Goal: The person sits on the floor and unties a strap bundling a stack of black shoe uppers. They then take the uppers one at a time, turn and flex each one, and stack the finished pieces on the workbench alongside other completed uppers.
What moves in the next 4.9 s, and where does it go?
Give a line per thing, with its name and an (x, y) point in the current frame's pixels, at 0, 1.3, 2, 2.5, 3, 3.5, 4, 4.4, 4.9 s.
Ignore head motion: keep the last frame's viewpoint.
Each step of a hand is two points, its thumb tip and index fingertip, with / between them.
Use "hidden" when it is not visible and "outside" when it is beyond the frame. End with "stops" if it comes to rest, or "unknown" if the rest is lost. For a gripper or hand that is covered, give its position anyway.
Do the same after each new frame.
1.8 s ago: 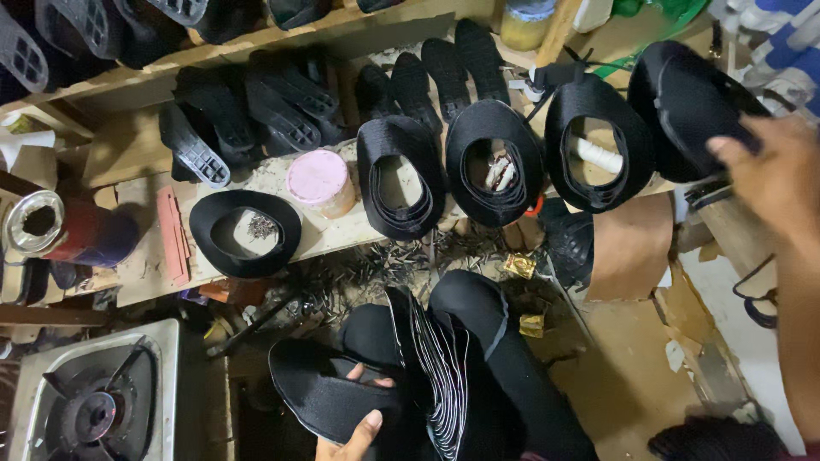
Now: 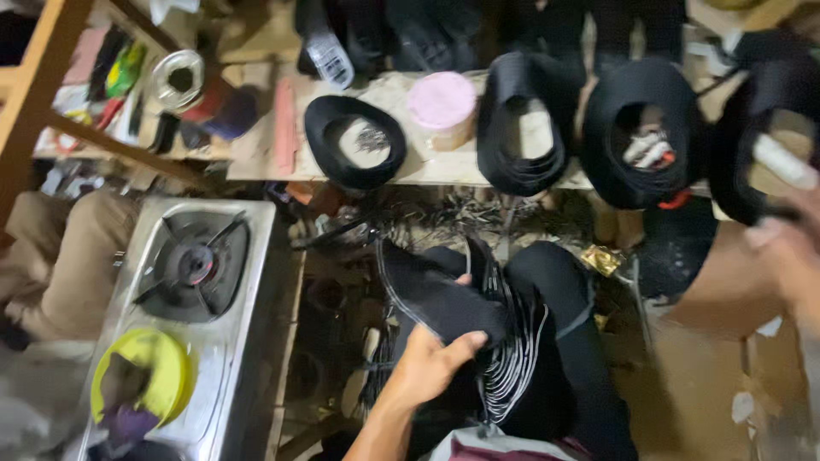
black shoe upper: (438, 297) (409, 284) (412, 284) (422, 285) (421, 285) (422, 283) (474, 283) (513, 291) (506, 288)
black shoe upper: hidden (545, 228) (581, 267) outside (814, 145) (800, 141) (760, 140) stops
left hand: (479, 340)/(474, 298) (408, 320)/(403, 288) (408, 322)/(406, 291) (417, 326)/(412, 291) (415, 326)/(410, 290) (417, 325)/(414, 295) (479, 317)/(480, 297) (460, 310)/(438, 275) (439, 292)/(434, 270)
right hand: (725, 251)/(760, 209) (644, 272)/(629, 261) (705, 322)/(683, 309) (791, 235)/(804, 228) (782, 230)/(794, 223) (775, 209)/(799, 203) (623, 291)/(630, 259) (614, 299)/(590, 288) (615, 306)/(583, 294)

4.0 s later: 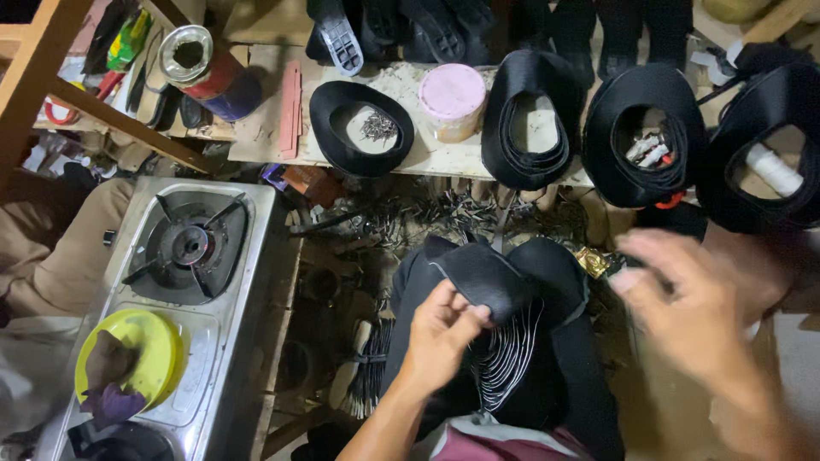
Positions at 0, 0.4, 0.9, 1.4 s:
black shoe upper: (479, 277) (515, 287) (506, 284) (572, 293)
left hand: (484, 310)/(485, 291) (462, 304)/(441, 269) (441, 285)/(436, 264) (485, 339)/(478, 304)
right hand: (623, 290)/(631, 259) (614, 297)/(591, 286) (613, 305)/(581, 293) (643, 328)/(643, 306)

